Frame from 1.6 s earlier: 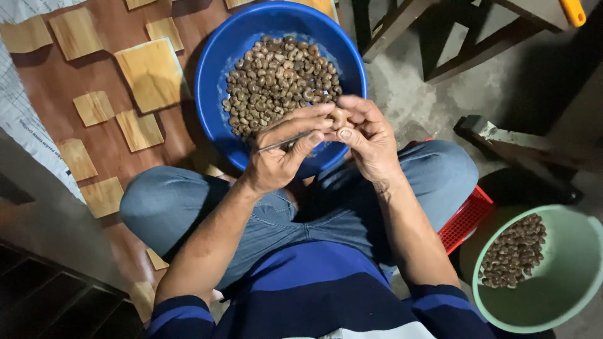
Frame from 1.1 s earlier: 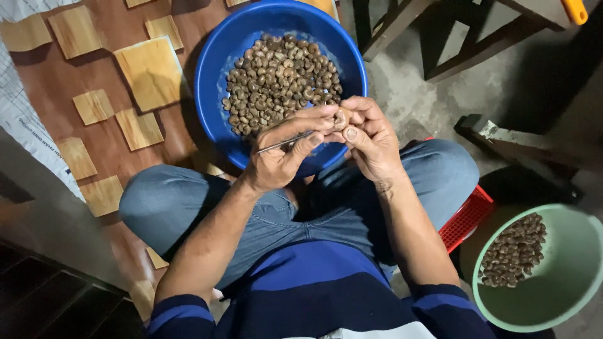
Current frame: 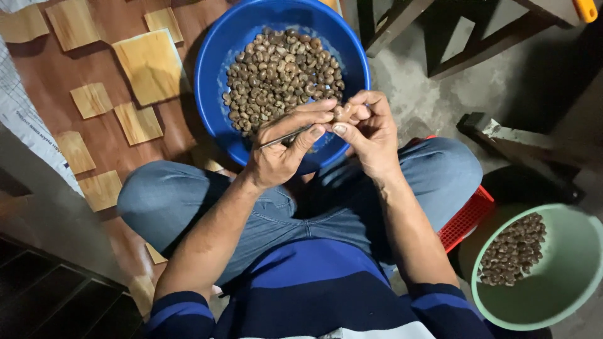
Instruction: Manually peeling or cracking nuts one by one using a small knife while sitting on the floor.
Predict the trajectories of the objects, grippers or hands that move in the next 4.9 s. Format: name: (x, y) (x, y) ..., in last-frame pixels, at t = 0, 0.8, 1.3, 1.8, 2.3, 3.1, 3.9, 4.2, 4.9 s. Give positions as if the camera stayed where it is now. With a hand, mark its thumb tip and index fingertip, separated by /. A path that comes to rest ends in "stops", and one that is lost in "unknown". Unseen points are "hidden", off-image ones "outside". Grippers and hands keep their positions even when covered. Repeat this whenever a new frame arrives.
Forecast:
small flat metal knife: (287, 137) (291, 137) (292, 133) (286, 131) (277, 128) hidden hidden hidden hidden
brown cashew nut: (341, 113) (341, 111) (339, 109) (335, 108) (445, 94) hidden hidden hidden hidden
left hand: (321, 126)/(331, 116) (326, 130)/(334, 119) (322, 122)/(332, 108) (322, 120)/(327, 109) (301, 116)/(326, 106) outside (247, 276)/(257, 277) (293, 297)/(304, 314) outside
right hand: (341, 126)/(354, 101) (348, 118)/(345, 100) (332, 121)/(339, 99) (334, 121)/(331, 110) (446, 107)/(449, 93) (456, 187)/(465, 184) (326, 122)/(328, 115) (323, 128)/(324, 121) (303, 161)/(297, 169)

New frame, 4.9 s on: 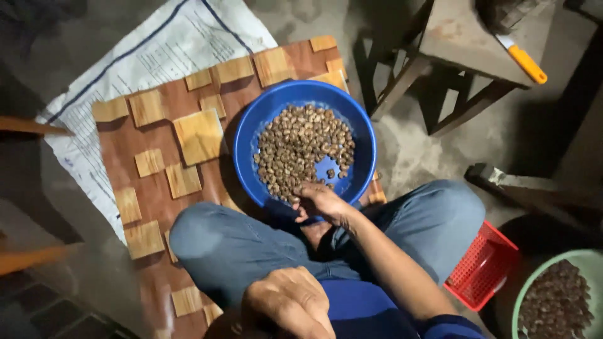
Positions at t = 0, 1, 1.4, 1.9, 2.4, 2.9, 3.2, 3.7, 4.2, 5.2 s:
small flat metal knife: hidden (291, 147) (315, 166) (329, 163) (322, 157) (336, 146) (334, 140) (311, 147) (311, 149) (304, 150)
brown cashew nut: (295, 199) (366, 148) (365, 144) (382, 151) (391, 147) (395, 115) (386, 115) (355, 117) (365, 124) (356, 125)
left hand: (299, 323)/(312, 335) (290, 136)/(321, 137) (339, 163)/(354, 145) (362, 160)/(373, 150) (345, 149)/(365, 143) (361, 140)/(372, 127) (353, 136)/(366, 126) (332, 137)/(348, 124) (337, 140)/(351, 127) (331, 139)/(345, 129)
right hand: (300, 191)/(296, 198) (380, 154)/(377, 144) (365, 157)/(374, 141) (379, 162)/(390, 146) (393, 159)/(399, 144) (396, 132)/(402, 109) (382, 130)/(389, 108) (357, 132)/(359, 112) (367, 134)/(364, 118) (373, 127)/(364, 115)

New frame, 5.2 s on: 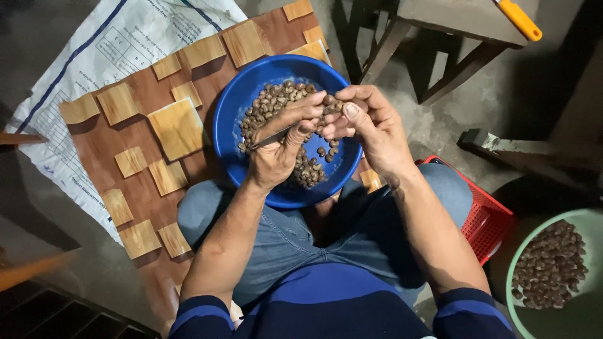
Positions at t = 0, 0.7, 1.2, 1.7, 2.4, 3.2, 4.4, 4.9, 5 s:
small flat metal knife: (279, 135) (279, 134) (276, 130) (206, 96) (210, 105) (204, 111) (204, 107) (218, 104) (222, 105)
left hand: (305, 121)/(319, 109) (305, 121)/(319, 111) (302, 119)/(311, 114) (189, 106)/(210, 86) (214, 99)/(219, 88) (212, 104)/(214, 93) (214, 101)/(220, 89) (234, 97)/(235, 86) (236, 98)/(237, 87)
right hand: (350, 105)/(341, 93) (339, 116)/(341, 92) (334, 118)/(345, 98) (468, 195)/(472, 197) (410, 190)/(438, 168) (454, 157)/(457, 141) (322, 159)/(321, 153) (336, 106)/(324, 113) (386, 85)/(374, 91)

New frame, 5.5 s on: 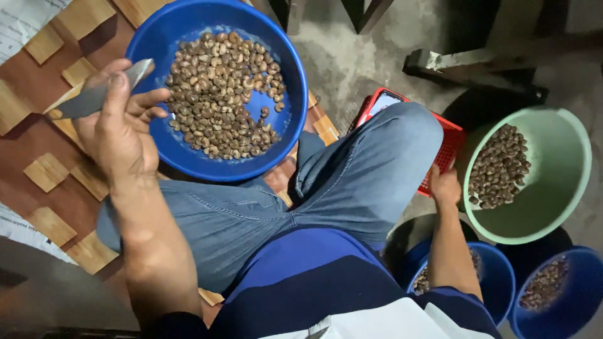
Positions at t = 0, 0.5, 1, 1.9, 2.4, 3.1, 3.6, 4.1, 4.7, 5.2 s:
small flat metal knife: (99, 94) (99, 99) (101, 99) (140, 114) (154, 118) (165, 124) (170, 128) (169, 129) (177, 131) (171, 132)
brown cashew nut: hidden hidden hidden (186, 89) (208, 86) (215, 89) (215, 88) (211, 85) (215, 88) (215, 89)
red plastic basket: (433, 141) (417, 140) (390, 128) (399, 135) stops
smartphone: (383, 105) (379, 109) (374, 108) (370, 101) stops
left hand: (118, 81)/(116, 64) (123, 82)/(124, 68) (124, 84)/(125, 68) (151, 104)/(151, 90) (177, 104)/(178, 96) (190, 106)/(195, 96) (196, 107)/(204, 96) (193, 108)/(200, 96) (199, 112)/(206, 102) (200, 116)/(206, 102)
right hand: (435, 164)/(446, 174) (426, 191)/(423, 196) (410, 194)/(419, 200) (184, 98)/(178, 78) (200, 105)/(193, 73) (218, 104)/(209, 73) (218, 98)/(207, 68) (218, 94)/(204, 70) (217, 104)/(214, 76) (218, 107)/(214, 77)

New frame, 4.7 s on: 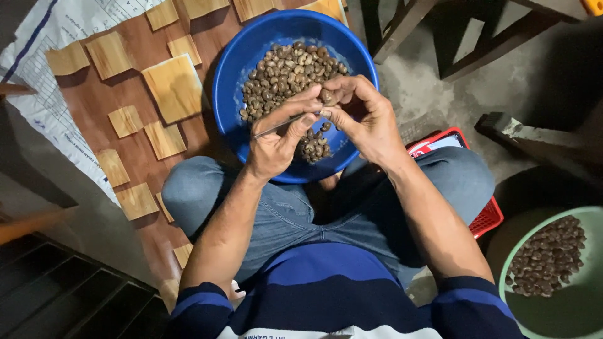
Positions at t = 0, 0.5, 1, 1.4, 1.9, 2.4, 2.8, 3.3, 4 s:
small flat metal knife: (285, 123) (281, 123) (282, 126) (278, 120) (278, 117) (241, 85) (242, 88) (231, 91) (243, 91)
left hand: (310, 113)/(318, 106) (311, 117)/(319, 107) (312, 115)/(320, 106) (310, 111)/(317, 102) (306, 111)/(315, 103) (254, 84)/(253, 60) (258, 81)/(263, 65) (244, 86)/(252, 65) (255, 87)/(266, 71)
right hand: (320, 110)/(328, 85) (320, 112)/(328, 86) (327, 106)/(331, 85) (325, 107)/(330, 89) (325, 109)/(330, 89) (524, 121)/(534, 114) (484, 153)/(488, 146) (368, 64)/(363, 47) (318, 130)/(322, 109)

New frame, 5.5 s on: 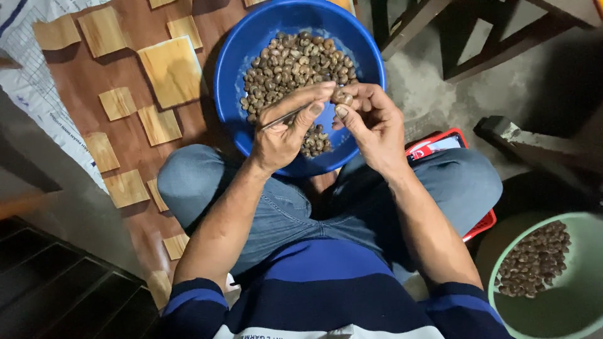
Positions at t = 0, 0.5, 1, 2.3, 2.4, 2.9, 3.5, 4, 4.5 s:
left hand: (321, 105)/(333, 92) (322, 108)/(333, 94) (325, 114)/(339, 99) (321, 110)/(333, 97) (322, 111)/(335, 97) (322, 110)/(334, 102) (323, 117)/(334, 105) (321, 110)/(332, 98) (322, 113)/(333, 98)

